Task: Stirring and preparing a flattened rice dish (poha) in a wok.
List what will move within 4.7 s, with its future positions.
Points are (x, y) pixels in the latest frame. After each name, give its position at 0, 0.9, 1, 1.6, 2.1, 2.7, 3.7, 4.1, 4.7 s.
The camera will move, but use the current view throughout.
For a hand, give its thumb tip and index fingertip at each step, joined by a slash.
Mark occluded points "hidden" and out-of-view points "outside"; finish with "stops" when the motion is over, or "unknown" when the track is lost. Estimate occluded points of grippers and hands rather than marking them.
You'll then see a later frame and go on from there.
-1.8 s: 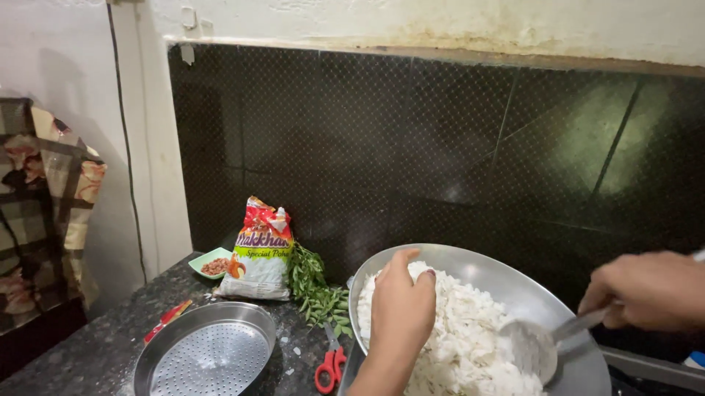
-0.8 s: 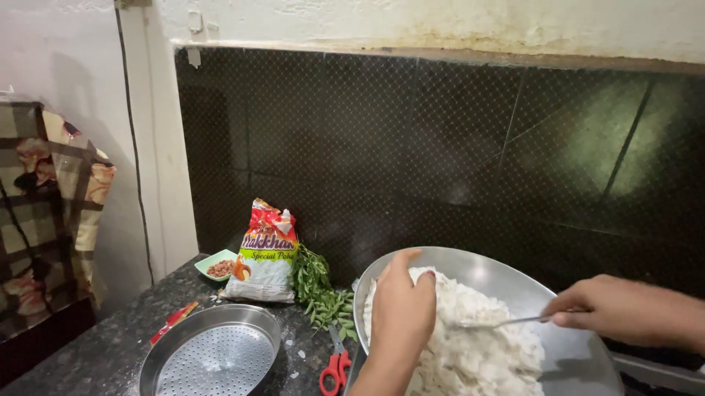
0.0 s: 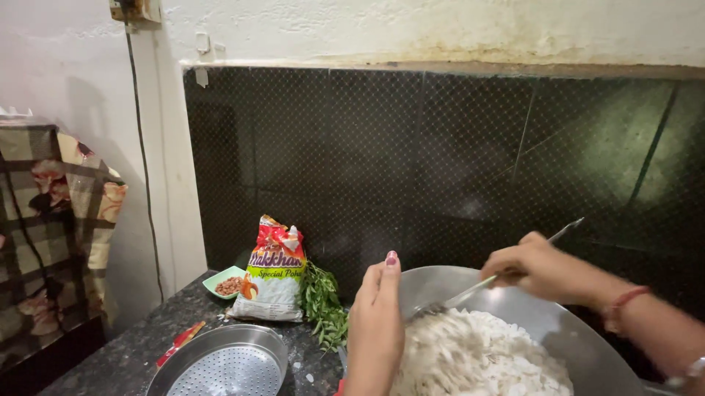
steel slotted spoon: (479, 287) (556, 273) (561, 296) (521, 353) (518, 307) (510, 329) stops
left hand: (387, 260)/(397, 275) (412, 268)/(419, 283) (413, 270)/(419, 282) (416, 270)/(419, 281) (430, 273)/(432, 280) (530, 308)/(496, 288) (561, 355)/(545, 362) (567, 351)/(549, 357) (592, 362)/(576, 365)
right hand: (498, 285)/(484, 284) (608, 274)/(577, 270) (604, 293)/(572, 288) (534, 348)/(550, 368) (531, 308)/(534, 312) (515, 297)/(483, 281) (526, 348)/(489, 319) (529, 349)/(486, 313) (547, 362)/(505, 317)

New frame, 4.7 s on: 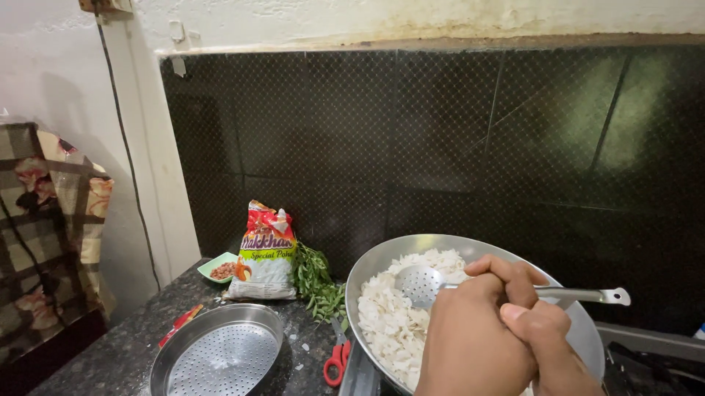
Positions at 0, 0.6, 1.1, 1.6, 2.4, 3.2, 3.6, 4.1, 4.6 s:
steel slotted spoon: (542, 291) (542, 291) (542, 291) (542, 291) (542, 291) (542, 291) (542, 291) (471, 283) (494, 227)
left hand: (544, 310)/(534, 314) (558, 291)/(536, 235) (573, 304)/(509, 214) (574, 304)/(511, 217) (573, 296)/(507, 219) (570, 301)/(509, 226) (510, 277)/(458, 224) (452, 249)/(432, 220) (434, 256)/(421, 236)
right hand: (511, 316)/(476, 280) (521, 310)/(517, 237) (517, 319)/(523, 226) (510, 312)/(530, 232) (512, 307)/(526, 227) (513, 305)/(524, 233) (493, 277)/(488, 242) (494, 304)/(482, 282) (545, 237)/(518, 222)

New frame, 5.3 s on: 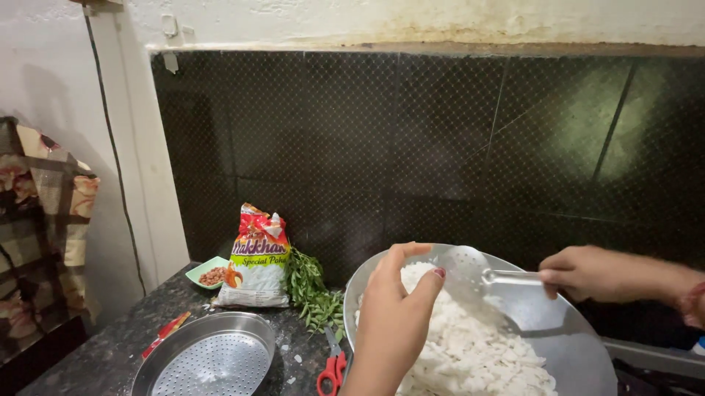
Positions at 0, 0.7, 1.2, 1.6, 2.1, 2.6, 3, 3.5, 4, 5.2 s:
steel slotted spoon: (518, 277) (536, 348) (526, 266) (556, 251) (440, 254) (527, 282) (514, 234) (500, 329) (541, 279) (520, 287)
left hand: (438, 272)/(425, 249) (433, 270)/(427, 250) (427, 271)/(425, 250) (425, 271)/(420, 249) (400, 266)/(398, 248) (410, 269)/(407, 247) (421, 270)/(417, 249) (420, 269)/(416, 247) (430, 265)/(428, 245) (405, 251)/(412, 235)
right hand: (539, 277)/(556, 299) (566, 354)/(560, 350) (564, 271)/(566, 285) (595, 255)/(580, 247) (454, 252)/(441, 248) (565, 249)/(540, 265) (555, 229)/(536, 229) (515, 334)/(494, 325) (568, 281)/(561, 283) (555, 299)/(552, 309)

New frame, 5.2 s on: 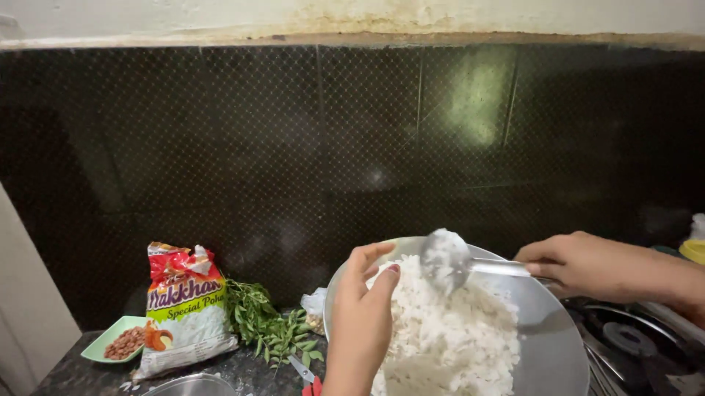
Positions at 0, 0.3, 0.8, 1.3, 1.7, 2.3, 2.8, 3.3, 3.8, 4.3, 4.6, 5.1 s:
steel slotted spoon: (498, 267) (449, 349) (502, 317) (488, 238) (501, 298) (485, 261) (503, 247) (506, 317) (476, 276) (524, 272) (536, 323) (468, 304)
left hand: (396, 264)/(391, 244) (395, 255)/(389, 236) (393, 264)/(389, 245) (393, 266)/(390, 245) (382, 268)/(377, 251) (379, 269)/(376, 249) (381, 270)/(378, 252) (377, 273)/(372, 255) stops
right hand: (523, 269)/(516, 277) (485, 347)/(460, 349) (525, 322)/(518, 314) (546, 243)/(502, 223) (525, 294)/(503, 289) (507, 263)/(515, 279) (528, 251)/(522, 240) (520, 323)/(509, 312) (497, 271)/(515, 289) (549, 277)/(544, 267) (564, 322)/(550, 319) (491, 304)/(500, 310)

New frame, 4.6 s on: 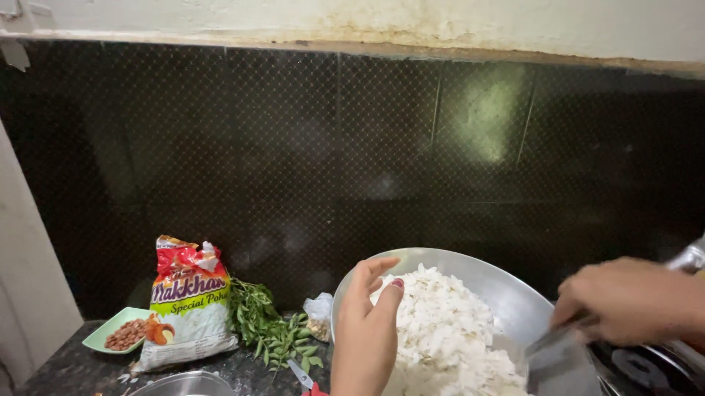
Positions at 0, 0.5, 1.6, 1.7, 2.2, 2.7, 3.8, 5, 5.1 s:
steel slotted spoon: (551, 341) (481, 317) (442, 267) (435, 277) (525, 295) (492, 243) (522, 279) (510, 279) (499, 277)
left hand: (399, 279)/(395, 259) (396, 281)/(392, 260) (381, 291)/(380, 269) (378, 291)/(378, 269) (383, 283)/(380, 265) (386, 283)/(383, 265) (398, 286)/(395, 263) stops
right hand: (581, 342)/(565, 338) (505, 319)/(513, 325) (469, 262)/(452, 258) (455, 267)/(440, 267) (564, 274)/(545, 287) (532, 244)/(501, 239) (548, 275)/(549, 280) (533, 287)/(527, 296) (519, 286)/(515, 293)

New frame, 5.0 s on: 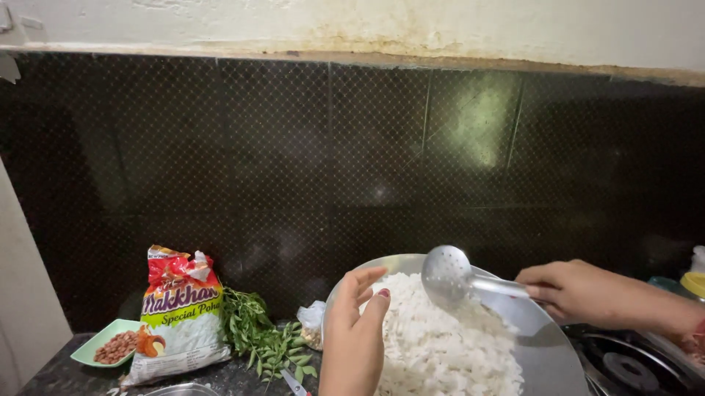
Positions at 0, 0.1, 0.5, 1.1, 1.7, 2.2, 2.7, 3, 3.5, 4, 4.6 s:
steel slotted spoon: (498, 286) (487, 285) (445, 368) (502, 344) (501, 300) (467, 320) (533, 302) stops
left hand: (384, 294)/(383, 269) (385, 293)/(384, 269) (378, 290)/(378, 269) (385, 292)/(384, 269) (385, 295)/(385, 271) (386, 295)/(382, 275) (390, 295)/(384, 276) (428, 319)/(416, 285) (429, 320)/(431, 309) (436, 322)/(436, 309) (441, 322)/(436, 315)
right hand: (522, 294)/(516, 303) (507, 293)/(505, 300) (484, 372)/(458, 369) (527, 362)/(511, 353) (568, 296)/(525, 288) (491, 323)/(480, 317) (443, 356)/(436, 350) (425, 303)/(425, 289) (442, 318)/(441, 309) (449, 316)/(446, 313) (458, 312)/(454, 305)

